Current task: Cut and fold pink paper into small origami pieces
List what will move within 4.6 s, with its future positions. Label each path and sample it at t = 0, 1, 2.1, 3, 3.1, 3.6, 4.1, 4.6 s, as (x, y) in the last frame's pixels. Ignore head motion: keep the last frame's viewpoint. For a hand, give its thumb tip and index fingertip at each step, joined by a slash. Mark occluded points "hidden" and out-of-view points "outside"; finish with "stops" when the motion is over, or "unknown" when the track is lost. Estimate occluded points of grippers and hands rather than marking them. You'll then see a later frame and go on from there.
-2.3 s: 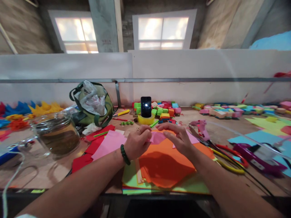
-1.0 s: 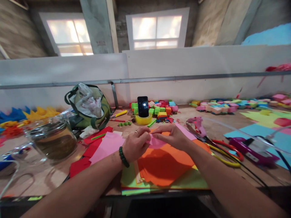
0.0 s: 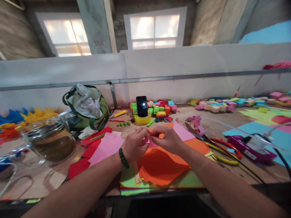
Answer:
folded pink origami paper: (153, 141) (147, 135) (149, 135) (151, 132) (152, 132) (155, 132) (155, 135) (153, 136)
left hand: (144, 142)/(146, 142) (143, 137)/(148, 131) (152, 132)/(151, 135) (147, 133)/(153, 127) (146, 133)/(152, 126) (149, 133)/(153, 130) (152, 134)/(152, 134) (148, 137)/(153, 134)
right hand: (152, 138)/(151, 139) (154, 137)/(149, 132) (152, 132)/(151, 131) (161, 128)/(161, 134) (161, 130)/(159, 135) (158, 130)/(155, 128) (156, 132)/(155, 132) (154, 134)/(156, 137)

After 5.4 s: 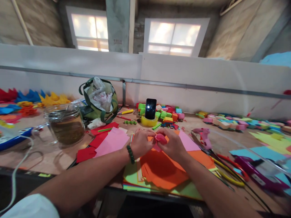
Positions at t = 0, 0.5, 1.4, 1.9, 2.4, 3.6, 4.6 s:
folded pink origami paper: (160, 140) (161, 141) (156, 138) (154, 137) (153, 137) (154, 143) (153, 137)
left hand: (155, 140)/(161, 138) (155, 141)/(161, 142) (152, 138)/(156, 139) (151, 136)/(153, 139) (151, 137)/(150, 140) (152, 143)/(154, 145) (154, 136)/(157, 136)

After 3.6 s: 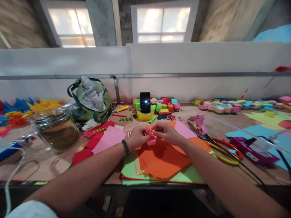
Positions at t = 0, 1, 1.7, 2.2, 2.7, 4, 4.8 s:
folded pink origami paper: (151, 136) (147, 131) (152, 137) (148, 131) (150, 130) (151, 134) (153, 132)
left hand: (149, 137)/(151, 138) (149, 129)/(152, 129) (152, 135)/(149, 141) (148, 129)/(150, 131) (151, 130)/(153, 129) (151, 133)/(151, 134) (154, 133)/(156, 130)
right hand: (154, 134)/(151, 132) (152, 131)/(153, 128) (151, 134)/(153, 136) (156, 122)/(157, 123) (153, 131)/(154, 128) (154, 133)/(154, 133) (153, 127)/(154, 129)

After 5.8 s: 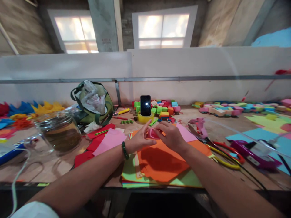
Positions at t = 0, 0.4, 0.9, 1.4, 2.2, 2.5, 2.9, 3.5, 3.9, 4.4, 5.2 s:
folded pink origami paper: (154, 134) (154, 136) (152, 133) (147, 129) (149, 129) (148, 128) (144, 126) (147, 133) (153, 124) (150, 129) (150, 134)
left hand: (157, 143)/(154, 120) (157, 146)/(158, 124) (153, 138)/(155, 123) (146, 135)/(151, 116) (147, 138)/(149, 114) (148, 136)/(148, 113) (143, 132)/(146, 114) (146, 130)/(151, 123) (152, 131)/(151, 120) (148, 125)/(150, 121) (148, 134)/(156, 128)
right hand: (155, 130)/(154, 132) (157, 132)/(156, 134) (154, 135)/(152, 133) (161, 129)/(159, 125) (156, 134)/(153, 127) (155, 133)/(156, 128) (159, 111)/(157, 113) (149, 138)/(145, 125) (155, 131)/(152, 122) (155, 135)/(151, 126) (151, 133)/(148, 134)

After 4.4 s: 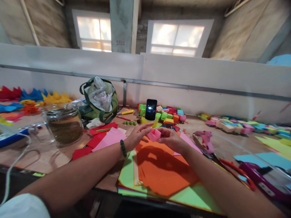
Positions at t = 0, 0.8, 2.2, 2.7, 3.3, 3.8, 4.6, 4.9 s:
folded pink origami paper: (154, 135) (153, 140) (152, 141) (151, 138) (151, 134) (152, 137) (156, 134) (155, 130)
left hand: (153, 130)/(155, 126) (151, 139)/(160, 134) (155, 143)/(154, 143) (156, 136)/(156, 139) (151, 132)/(156, 125) (155, 136)/(156, 126) (156, 137)/(152, 118) (155, 132)/(155, 133)
right hand: (158, 141)/(155, 132) (154, 139)/(151, 140) (155, 134)/(157, 129) (156, 134)/(157, 135) (159, 138)/(165, 139) (160, 140)/(159, 138) (160, 135)/(162, 135) (159, 134)/(161, 136)

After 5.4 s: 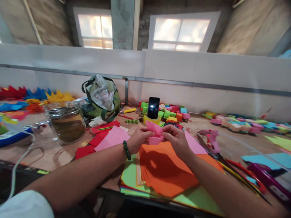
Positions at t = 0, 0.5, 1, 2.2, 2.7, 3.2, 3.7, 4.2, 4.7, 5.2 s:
folded pink origami paper: (155, 133) (155, 135) (155, 135) (156, 138) (156, 137) (155, 135) (156, 138) (155, 134) (156, 135) (158, 141)
left hand: (157, 134)/(158, 132) (160, 134)/(160, 134) (158, 132)/(158, 135) (153, 139)/(156, 142) (156, 137)/(155, 143) (155, 133)/(155, 140) (157, 136)/(161, 141) (157, 138)/(164, 129) (157, 132)/(161, 133) (159, 137)/(159, 145)
right hand: (161, 134)/(162, 133) (159, 133)/(161, 134) (159, 132)/(160, 132) (159, 137)/(156, 139) (159, 137)/(159, 138) (161, 135)/(162, 136) (161, 136)/(160, 137) (161, 135)/(161, 137) (163, 134)/(163, 137) (158, 138)/(160, 138)

